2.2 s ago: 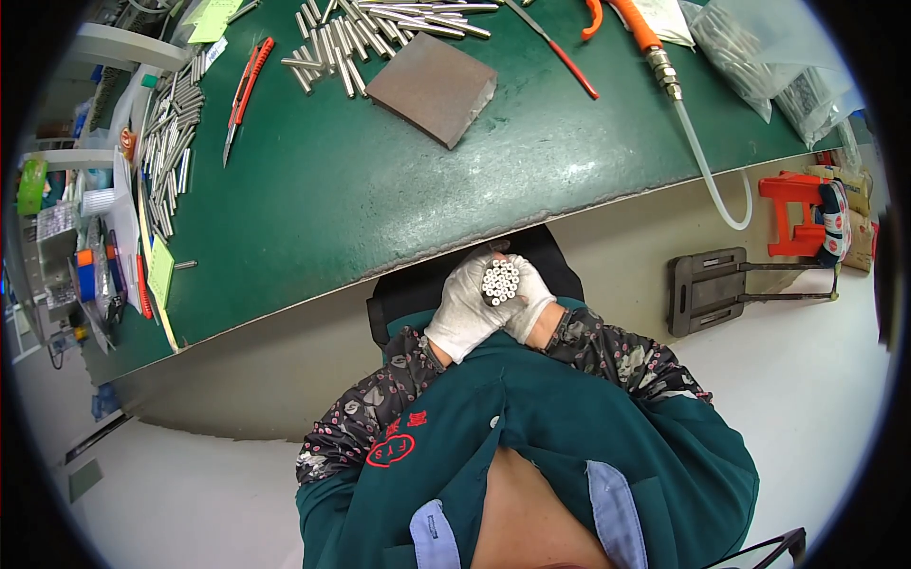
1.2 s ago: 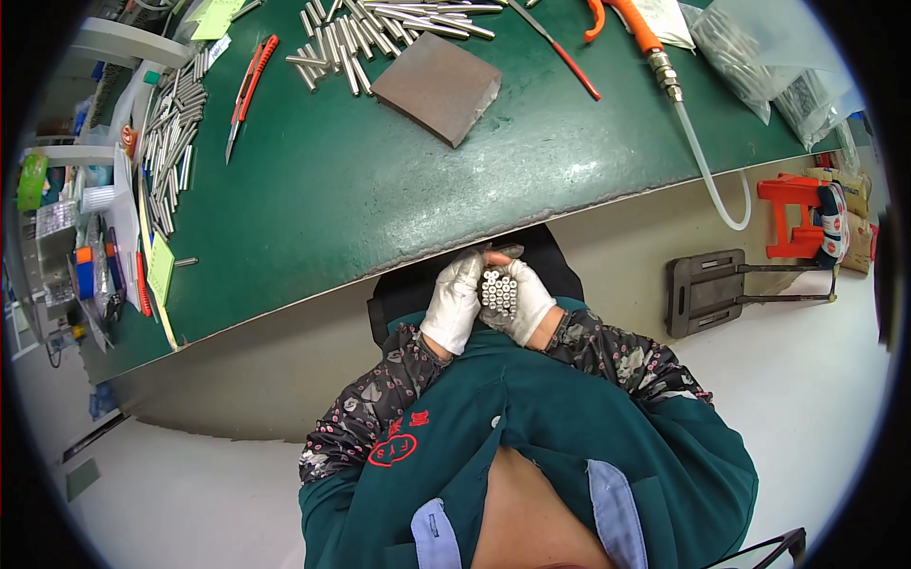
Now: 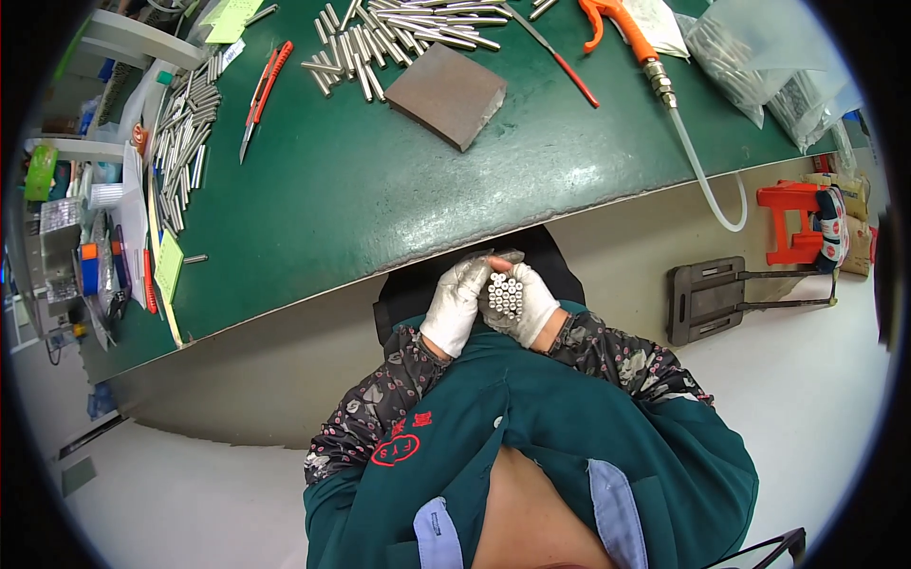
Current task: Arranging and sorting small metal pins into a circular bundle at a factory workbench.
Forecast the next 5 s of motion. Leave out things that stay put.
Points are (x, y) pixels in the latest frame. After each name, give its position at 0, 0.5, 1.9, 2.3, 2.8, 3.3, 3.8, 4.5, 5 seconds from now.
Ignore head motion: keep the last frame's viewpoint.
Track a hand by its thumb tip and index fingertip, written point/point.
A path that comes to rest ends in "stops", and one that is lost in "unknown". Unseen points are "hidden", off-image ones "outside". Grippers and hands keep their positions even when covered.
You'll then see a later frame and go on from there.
bundle of metal pins: (505, 293) (511, 322) (333, 177) (333, 171) (328, 177) (330, 176) (322, 161) (337, 168) (328, 176)
left hand: (485, 263)/(505, 271) (470, 331)/(518, 277) (378, 196)/(344, 144) (375, 189)/(343, 136) (382, 186)/(348, 134) (386, 189)/(348, 130) (369, 187)/(336, 136) (376, 191)/(336, 133) (382, 190)/(350, 137)
right hand: (500, 262)/(488, 267) (496, 271)/(488, 273) (342, 206)/(326, 142) (345, 201)/(330, 140) (350, 168)/(341, 152) (356, 166)/(339, 151) (368, 158)/(365, 133) (356, 168)/(354, 154) (349, 169)/(342, 154)

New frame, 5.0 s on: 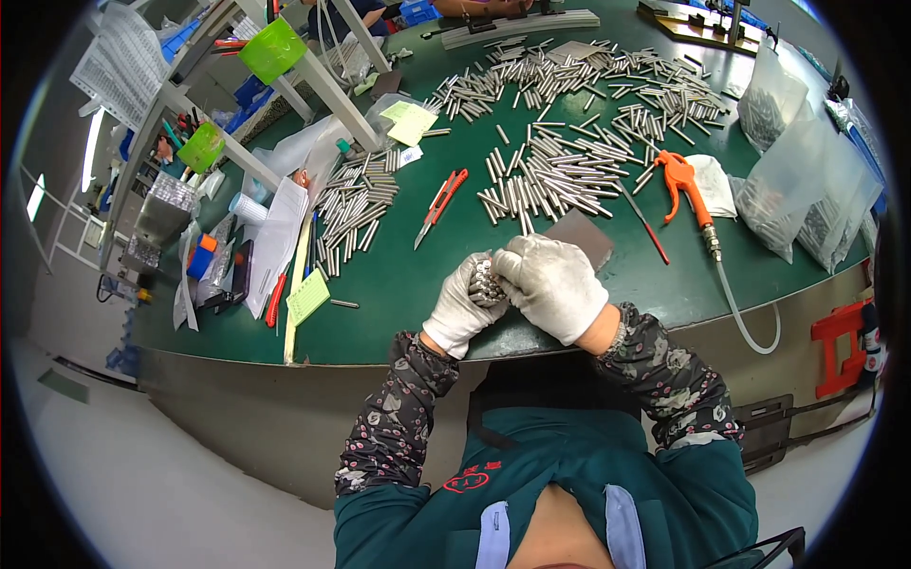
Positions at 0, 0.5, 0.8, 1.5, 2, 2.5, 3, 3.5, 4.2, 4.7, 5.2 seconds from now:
right hand: (507, 281)/(506, 269) (517, 270)/(512, 255) (509, 277)/(505, 265) (510, 273)/(504, 260) (511, 278)/(503, 267) (505, 277)/(502, 265) (514, 271)/(510, 259) (506, 282)/(502, 266) (510, 270)/(504, 261) (501, 273)/(499, 277) (502, 259)/(501, 255)

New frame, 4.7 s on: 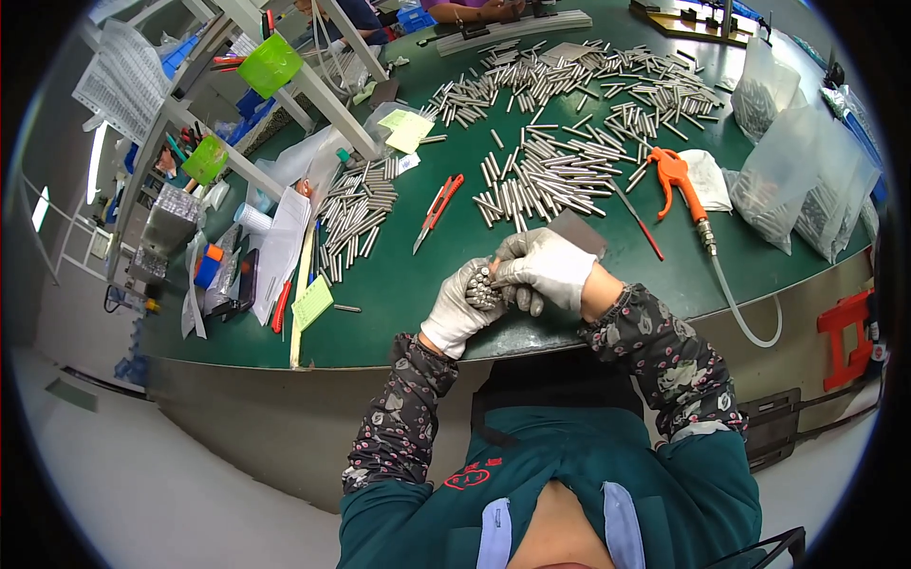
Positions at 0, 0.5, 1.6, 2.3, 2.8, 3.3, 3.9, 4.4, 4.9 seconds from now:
bundle of metal pins: (483, 290) (476, 286) (464, 284) (464, 280) (463, 278) (461, 272) (461, 270) (468, 281) (472, 297)
flat brown block: (578, 233) (578, 233) (578, 233) (578, 233) (578, 233) (561, 250) (561, 249) (506, 183) (466, 254)
left hand: (510, 307)/(502, 274) (501, 312)/(492, 269) (501, 308)/(489, 259) (498, 308)/(485, 259) (497, 306)/(486, 253) (486, 305)/(481, 274) (484, 304)/(481, 271) (486, 315)/(489, 283) (493, 319)/(496, 280)
right hand: (495, 275)/(494, 279) (496, 261)/(495, 258) (477, 297)/(473, 279) (479, 281)/(473, 274) (479, 273)/(471, 265) (576, 280)/(546, 224) (565, 295)/(566, 239) (520, 239)/(488, 192) (506, 284)/(467, 238)

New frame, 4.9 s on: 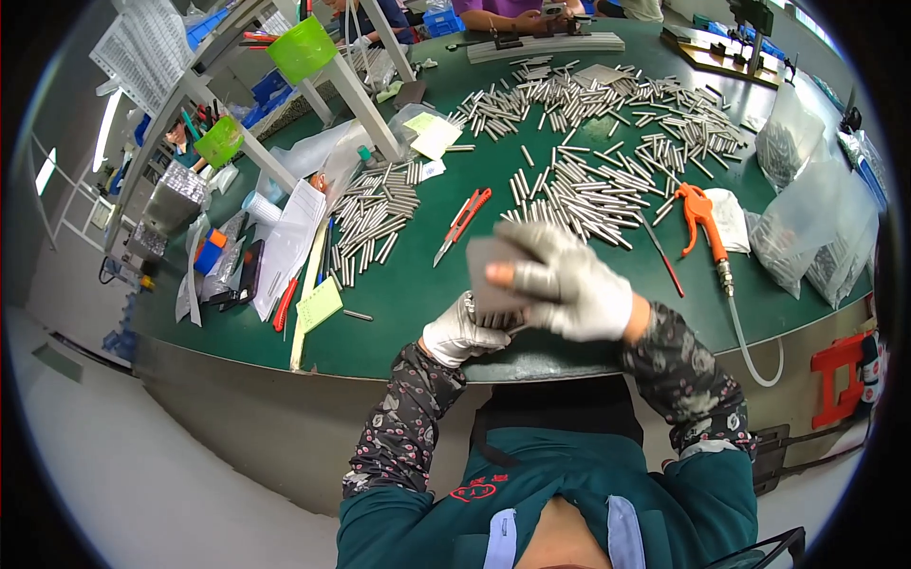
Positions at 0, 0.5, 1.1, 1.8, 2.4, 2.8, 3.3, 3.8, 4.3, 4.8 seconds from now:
flat brown block: (501, 275) (510, 259) (556, 270) (550, 281) (554, 275) (557, 270) (585, 278) (599, 281) stops
right hand: (534, 307)/(502, 257) (538, 297)/(515, 238) (547, 283)/(527, 249) (555, 290)/(534, 261) (554, 316)/(544, 255) (559, 309)/(547, 259) (549, 328)/(550, 274) (512, 324)/(509, 289) stops

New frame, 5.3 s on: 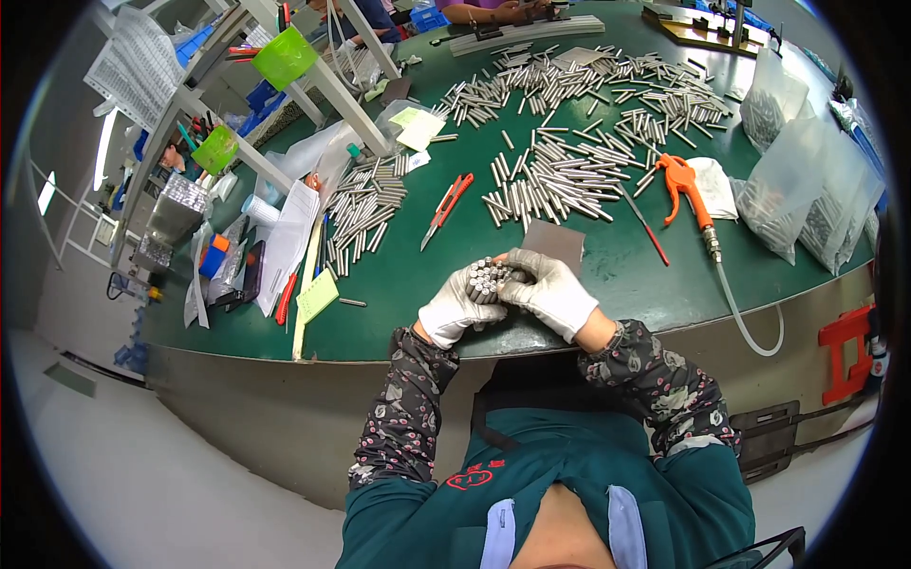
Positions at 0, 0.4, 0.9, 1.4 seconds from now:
left hand: (505, 318)/(515, 272) (504, 318)/(512, 282) (505, 322)/(507, 297) (506, 321)/(506, 297)
right hand: (499, 291)/(494, 265) (499, 286)/(497, 265) (487, 263)/(493, 256) (489, 269)/(493, 259)

